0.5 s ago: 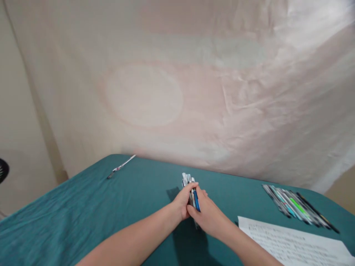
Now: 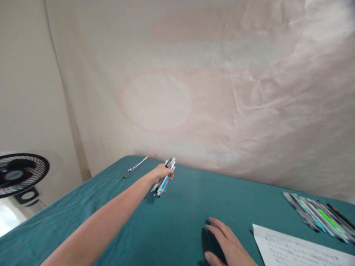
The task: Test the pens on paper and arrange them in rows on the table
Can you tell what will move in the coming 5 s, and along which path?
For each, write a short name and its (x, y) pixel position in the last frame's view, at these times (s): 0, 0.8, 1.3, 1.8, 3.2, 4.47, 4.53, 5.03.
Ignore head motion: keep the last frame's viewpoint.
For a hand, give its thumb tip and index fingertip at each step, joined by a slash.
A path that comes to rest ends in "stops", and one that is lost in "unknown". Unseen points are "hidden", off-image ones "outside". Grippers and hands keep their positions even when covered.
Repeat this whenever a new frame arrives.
bunch of pens with a blue pen: (164, 178) (153, 172) (149, 176) (154, 178) (157, 174) (150, 177) stops
bunch of pens with a green pen: (323, 217) (323, 217) (323, 217) (323, 217) (323, 217) hidden hidden (311, 208)
left hand: (174, 175)/(173, 175) (159, 173)/(152, 168) (163, 174)/(153, 168) (154, 179)/(151, 168) (163, 179)/(159, 167) (215, 218)/(217, 209) stops

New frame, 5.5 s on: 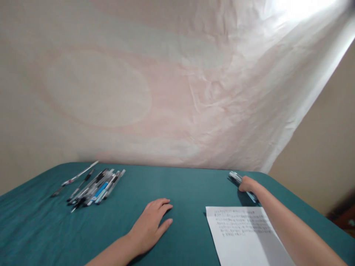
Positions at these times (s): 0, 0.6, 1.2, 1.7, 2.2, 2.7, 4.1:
bunch of pens with a green pen: (243, 186) (176, 207) (133, 206) (110, 175) (107, 182) (108, 188) (99, 190)
left hand: (169, 221)/(174, 208) (173, 203)/(176, 198) (147, 189)/(148, 194) (120, 177)/(117, 173) (124, 178)/(113, 173) (130, 182)/(112, 173) (161, 220)/(161, 206)
right hand: (243, 190)/(241, 187) (177, 209)/(173, 198) (146, 238)/(148, 203) (156, 252)/(146, 239) (157, 251)/(146, 244) (158, 251)/(146, 244) (208, 226)/(207, 230)

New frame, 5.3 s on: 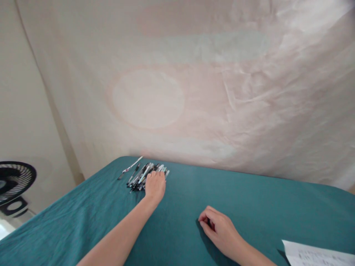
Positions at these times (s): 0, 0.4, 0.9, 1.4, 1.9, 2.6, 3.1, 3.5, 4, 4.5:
translucent grey pen: hidden hidden (202, 196) (201, 222) (195, 229) (197, 226) (197, 225) (195, 216) (190, 207) (190, 208)
clear pen cap: hidden hidden (212, 187) (213, 197) hidden hidden hidden (205, 191) (181, 173) (179, 173)
left hand: (165, 180)/(163, 177) (163, 178)/(163, 179) (201, 199)/(202, 198) (211, 199)/(211, 210) (211, 202)/(211, 213) (212, 201)/(211, 212) (212, 200)/(214, 213) (197, 192)/(200, 199) (188, 187)/(193, 192) (189, 188)/(193, 192)
right hand: (205, 222)/(202, 226) (205, 222)/(202, 226) (219, 196)/(213, 201) (214, 199)/(212, 208) (212, 200)/(213, 211) (213, 200)/(216, 212) (214, 197)/(216, 209) (210, 187)/(209, 194) (182, 169)/(183, 171) (186, 172)/(183, 168)

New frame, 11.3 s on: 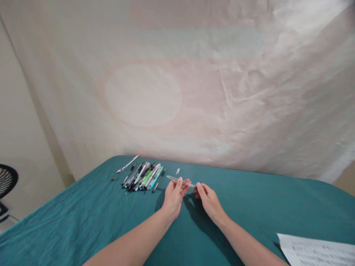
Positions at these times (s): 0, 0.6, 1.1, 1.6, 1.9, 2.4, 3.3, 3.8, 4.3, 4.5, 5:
translucent grey pen: (182, 182) (181, 181) (181, 182) (181, 181) (181, 182) (181, 182) (173, 184) stops
left hand: (181, 179)/(181, 183) (181, 179)/(180, 183) (181, 179)/(181, 183) (181, 179)/(181, 182) (180, 179)/(181, 182) (181, 180)/(181, 182) (171, 181)/(172, 184) stops
right hand: (199, 186)/(194, 191) (197, 187)/(195, 193) (197, 187)/(195, 193) (196, 188)/(195, 191) (195, 189)/(194, 188) (196, 189)/(195, 188) (181, 180)/(180, 179) (178, 176)/(178, 176) (181, 173)/(180, 168) stops

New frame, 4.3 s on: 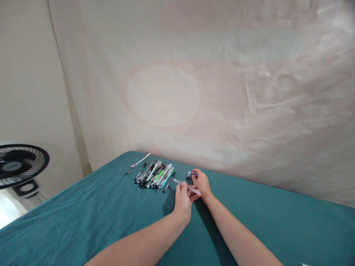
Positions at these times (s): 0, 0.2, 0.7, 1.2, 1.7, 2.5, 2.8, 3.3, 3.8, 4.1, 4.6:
right hand: (194, 176)/(192, 171) (192, 176)/(191, 170) (192, 178)/(190, 172) (192, 177)/(189, 175) (189, 181)/(189, 179) (189, 179)/(190, 180) (189, 179)/(189, 180) (196, 183)/(195, 194) (198, 201)/(199, 200) (199, 202)/(201, 204) (201, 201)/(200, 203)

